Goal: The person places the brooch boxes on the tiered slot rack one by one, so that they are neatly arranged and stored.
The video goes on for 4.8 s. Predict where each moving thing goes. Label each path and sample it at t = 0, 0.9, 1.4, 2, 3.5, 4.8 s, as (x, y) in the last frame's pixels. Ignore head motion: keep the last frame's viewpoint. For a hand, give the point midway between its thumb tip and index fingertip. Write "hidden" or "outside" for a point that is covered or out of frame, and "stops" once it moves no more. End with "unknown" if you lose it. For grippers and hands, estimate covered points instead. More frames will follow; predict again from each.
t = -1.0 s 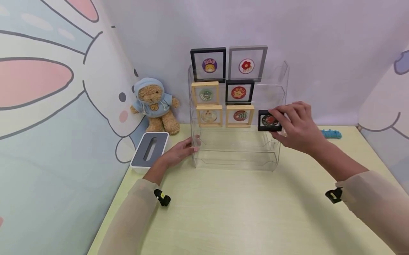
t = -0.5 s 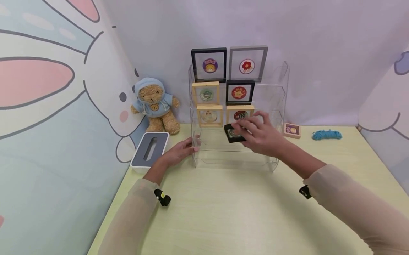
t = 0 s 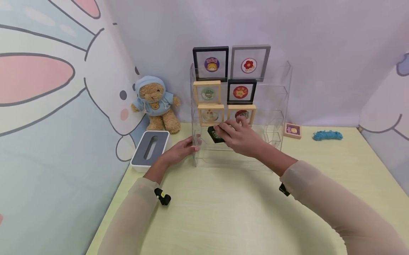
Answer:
small black brooch box with green and red badge: (217, 134) (204, 136) (205, 136) (207, 138) stops
right hand: (219, 131) (206, 132) (208, 132) (210, 141) (251, 134) (299, 130)

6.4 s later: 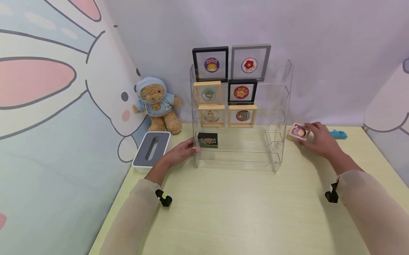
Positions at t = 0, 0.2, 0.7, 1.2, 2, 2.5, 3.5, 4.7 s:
small beige brooch box with purple badge: (298, 132) (302, 130) (306, 124) (314, 119) (316, 111) (275, 122) (236, 137) (237, 138)
right hand: (305, 133) (308, 131) (313, 127) (319, 121) (325, 113) (281, 123) (240, 138) (247, 136)

